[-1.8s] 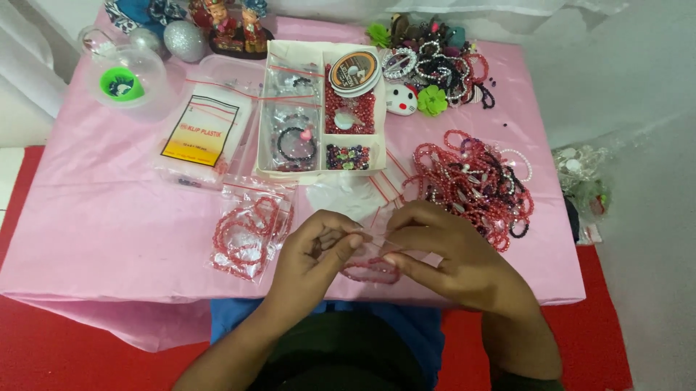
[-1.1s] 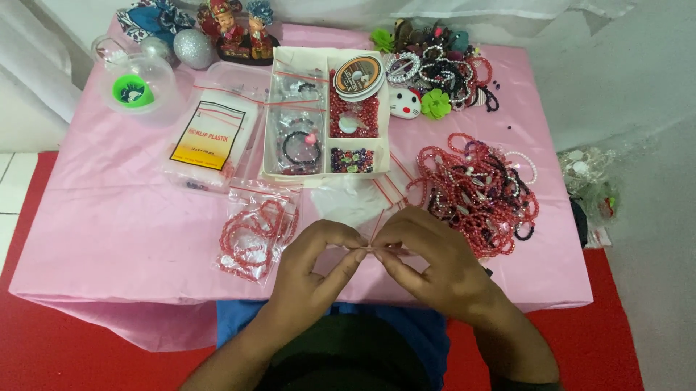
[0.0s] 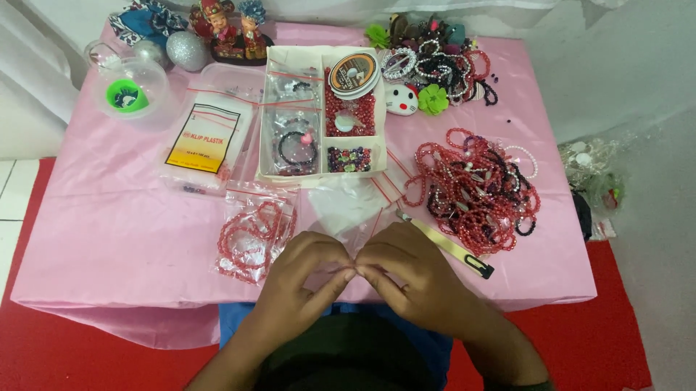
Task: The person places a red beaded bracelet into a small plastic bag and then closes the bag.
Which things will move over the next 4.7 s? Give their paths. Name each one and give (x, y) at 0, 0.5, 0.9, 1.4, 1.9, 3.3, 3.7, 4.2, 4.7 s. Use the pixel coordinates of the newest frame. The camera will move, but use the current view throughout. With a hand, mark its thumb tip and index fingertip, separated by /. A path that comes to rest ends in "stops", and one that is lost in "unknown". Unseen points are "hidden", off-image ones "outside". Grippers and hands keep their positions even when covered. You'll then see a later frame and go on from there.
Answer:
small zip bag with red beaded bracelet: (350, 272) (344, 266) (342, 255) (348, 271) (351, 287) (378, 192) (362, 236) (343, 279) (343, 307)
left hand: (353, 272)/(350, 264) (330, 257)/(327, 254) (317, 243)/(314, 244) (332, 256)/(335, 249) (348, 263)/(348, 261) (300, 256)/(294, 233) (348, 248)/(344, 226) (364, 274)/(371, 263) (357, 288)/(354, 280)
right hand: (356, 268)/(357, 269) (358, 266)/(355, 259) (374, 260)/(372, 259) (381, 268)/(381, 277) (368, 270)/(365, 276) (431, 174)/(429, 175) (412, 195)/(407, 197) (381, 264)/(373, 257) (381, 301)/(373, 300)

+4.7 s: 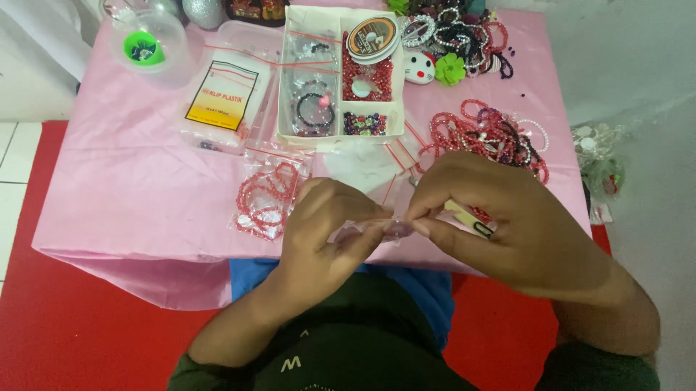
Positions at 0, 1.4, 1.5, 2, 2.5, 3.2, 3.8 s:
small zip bag with red beaded bracelet: (383, 227) (338, 207) (318, 202) (275, 180) (288, 188) (265, 195) (265, 195)
left hand: (387, 222)/(384, 216) (327, 215)/(323, 214) (311, 215)/(305, 212) (291, 193)/(267, 156) (302, 209)/(285, 172) (370, 201)/(352, 164) (350, 192)/(336, 168)
right hand: (417, 224)/(406, 228) (396, 190)/(385, 204) (411, 185)/(392, 203) (396, 193)/(381, 209) (359, 204)/(365, 184) (383, 200)/(385, 195) (391, 196)/(391, 192)

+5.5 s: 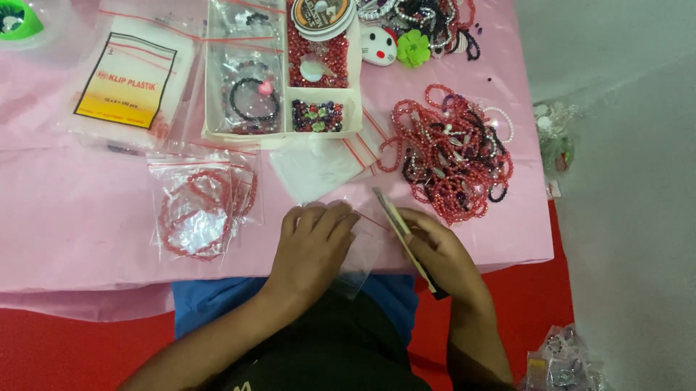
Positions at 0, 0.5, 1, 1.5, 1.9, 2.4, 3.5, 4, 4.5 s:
pale yellow utility knife: (409, 241) (391, 234) (386, 233) (384, 231) (383, 231) (384, 230) (393, 233) stops
left hand: (353, 234)/(356, 214) (337, 235)/(351, 223) (340, 234)/(350, 225) (342, 232)/(348, 215) (342, 230)/(346, 212) (342, 232)/(348, 211) stops
right hand: (408, 235)/(395, 207) (395, 240)/(375, 216) (387, 236)/(366, 214) (378, 233)/(361, 213) (380, 233)/(359, 206) (379, 233)/(360, 206) (388, 238)/(365, 205) (381, 239)/(363, 207) (381, 238)/(366, 204)

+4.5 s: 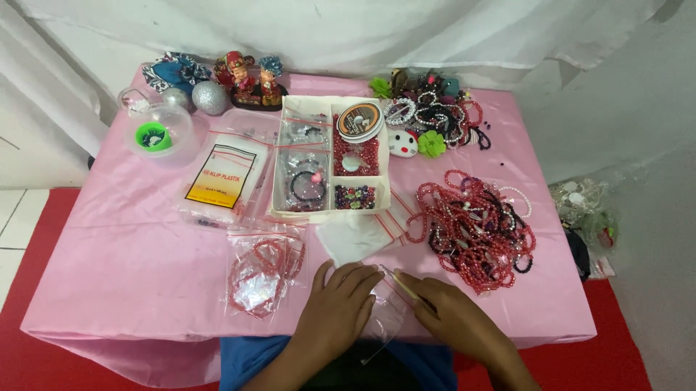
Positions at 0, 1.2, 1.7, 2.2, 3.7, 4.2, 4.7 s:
pale yellow utility knife: (415, 298) (417, 285) (414, 291) (413, 293) (417, 299) (419, 302) (426, 310)
right hand: (409, 301)/(395, 270) (414, 294)/(398, 279) (412, 294)/(394, 277) (413, 298)/(393, 277) (418, 304)/(400, 287) (425, 312)/(403, 287) (432, 322)/(412, 297)

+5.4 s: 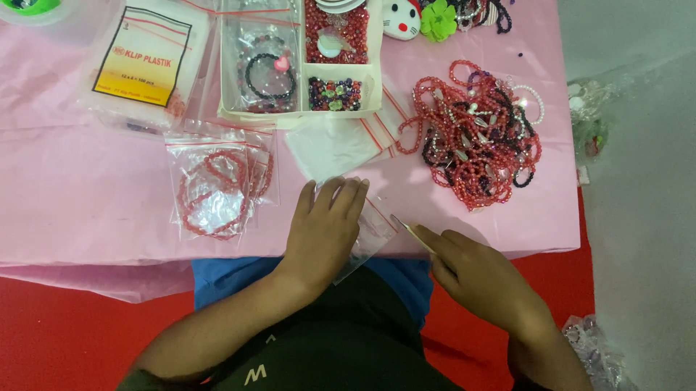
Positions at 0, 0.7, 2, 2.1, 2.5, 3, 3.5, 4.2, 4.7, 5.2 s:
empty clear zip bag: (363, 232) (363, 233) (348, 250) (346, 261) (325, 276) (334, 282) (345, 263) (351, 255) (349, 251) (347, 246)
pale yellow utility knife: (426, 247) (438, 257) (438, 200) stops
left hand: (347, 213)/(364, 180) (345, 214)/(365, 181) (346, 246)/(350, 237) (336, 248)/(345, 246) (327, 255)/(338, 250) (328, 262)/(339, 260) (306, 223)/(290, 193) (351, 256)/(343, 240) (352, 245)/(342, 240) (338, 236)/(345, 218)
right hand: (430, 261)/(412, 222) (444, 271)/(419, 232) (392, 208)/(371, 197) (387, 224)/(358, 211) (363, 253)/(362, 256) (368, 262)/(346, 260) (367, 253)/(365, 262) (358, 248)/(353, 257) (352, 250)/(346, 253) (359, 243)/(352, 246)

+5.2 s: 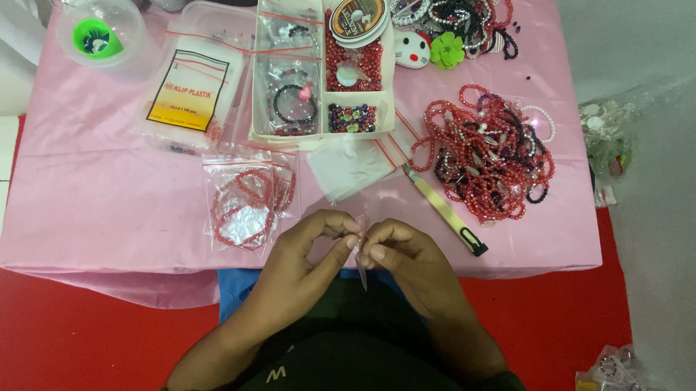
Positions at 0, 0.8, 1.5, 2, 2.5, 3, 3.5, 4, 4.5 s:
empty clear zip bag: (361, 252) (364, 249) (362, 251) (362, 247) (364, 243) (361, 244) (368, 248) (387, 261) (393, 264)
left hand: (353, 242)/(359, 226) (367, 258)/(363, 228) (357, 246)/(357, 243) (359, 237)/(350, 240) (359, 234)/(349, 237) (355, 240)/(346, 241) (360, 248)/(358, 247) (358, 248)/(363, 230) (348, 236)/(351, 233)
right hand: (373, 250)/(366, 253) (380, 247)/(375, 250) (380, 257)/(373, 259) (378, 260)/(369, 263) (378, 265)/(370, 270) (386, 261)/(379, 265) (399, 247)/(385, 239) (388, 239)/(390, 252) (395, 234)/(397, 244)

